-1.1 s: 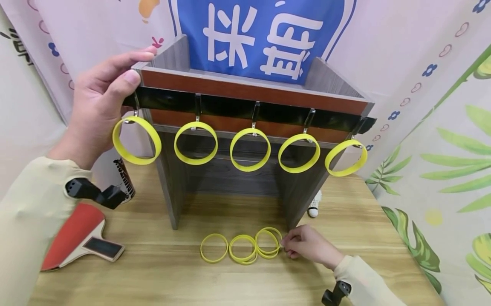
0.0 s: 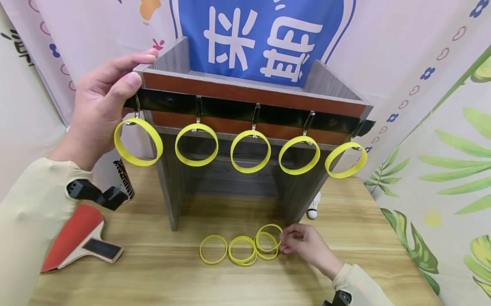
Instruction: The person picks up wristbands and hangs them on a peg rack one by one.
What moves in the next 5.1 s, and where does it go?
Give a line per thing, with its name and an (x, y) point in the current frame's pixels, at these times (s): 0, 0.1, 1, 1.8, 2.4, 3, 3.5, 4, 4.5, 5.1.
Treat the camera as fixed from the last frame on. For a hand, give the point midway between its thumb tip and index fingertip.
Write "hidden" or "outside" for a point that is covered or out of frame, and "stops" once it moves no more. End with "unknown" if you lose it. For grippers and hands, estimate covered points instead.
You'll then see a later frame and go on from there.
yellow wristband: (269, 238) (269, 235) (224, 240) (164, 219) (131, 166) (122, 144) (132, 140) stops
right hand: (274, 238) (274, 236) (232, 235) (181, 212) (155, 167) (146, 152) (150, 150) (150, 159) (155, 165) (183, 196)

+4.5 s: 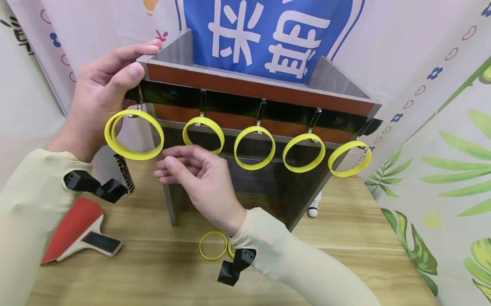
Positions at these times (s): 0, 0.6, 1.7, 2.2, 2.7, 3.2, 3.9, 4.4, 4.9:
yellow wristband: hidden hidden (266, 242) (266, 242) (266, 242) (264, 240) (264, 235) (254, 232) (234, 231)
right hand: (157, 159) (184, 192) (258, 224) (268, 238) (269, 240) (265, 237) (267, 229) (261, 227) (244, 220)

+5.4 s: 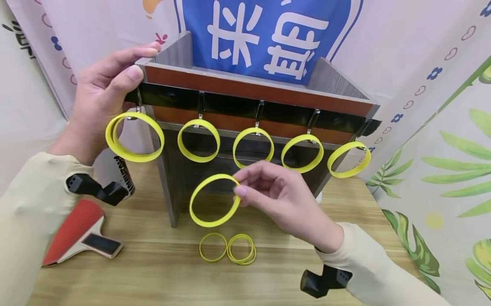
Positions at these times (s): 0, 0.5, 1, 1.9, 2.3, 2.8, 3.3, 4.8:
yellow wristband: (215, 201) (198, 166) (188, 153) (192, 145) (193, 148) (195, 144) stops
right hand: (229, 190) (216, 161) (207, 153) (206, 156) (205, 157) (206, 164) (208, 184) (242, 240)

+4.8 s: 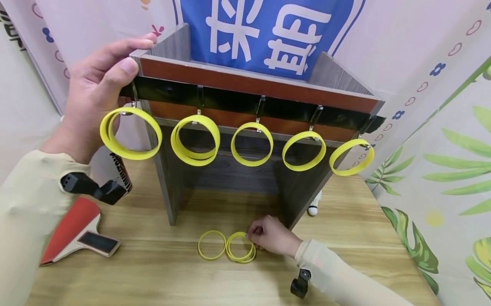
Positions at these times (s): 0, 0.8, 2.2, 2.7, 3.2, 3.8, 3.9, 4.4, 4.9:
yellow wristband: (239, 246) (240, 245) (242, 238) (236, 233) (239, 212) (250, 179) (247, 182) (245, 189) (256, 164)
right hand: (241, 238) (242, 236) (245, 228) (243, 222) (251, 202) (265, 175) (263, 176) (261, 180) (272, 162)

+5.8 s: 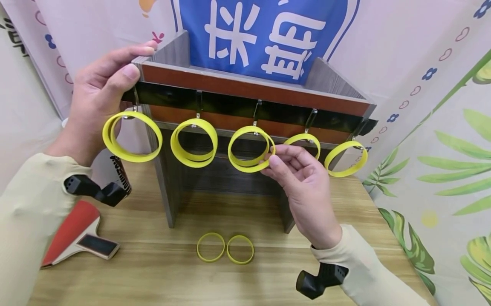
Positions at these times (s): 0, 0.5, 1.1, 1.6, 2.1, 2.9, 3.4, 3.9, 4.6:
right hand: (264, 157) (260, 164) (245, 197) (240, 227) (243, 239) (242, 244) (241, 243) (239, 247) (240, 239)

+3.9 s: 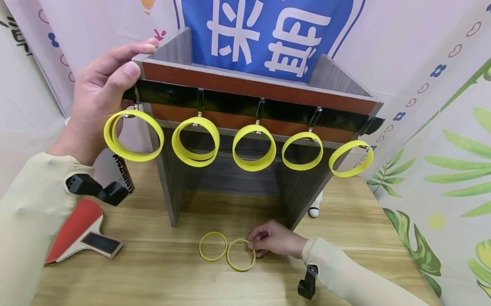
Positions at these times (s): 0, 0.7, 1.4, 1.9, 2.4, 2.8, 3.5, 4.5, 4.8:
yellow wristband: (241, 255) (238, 251) (269, 225) (285, 193) (301, 168) (306, 155) (301, 156) (305, 155) (305, 155)
right hand: (242, 246) (243, 239) (275, 214) (297, 185) (313, 169) (319, 160) (309, 167) (254, 219) (234, 230)

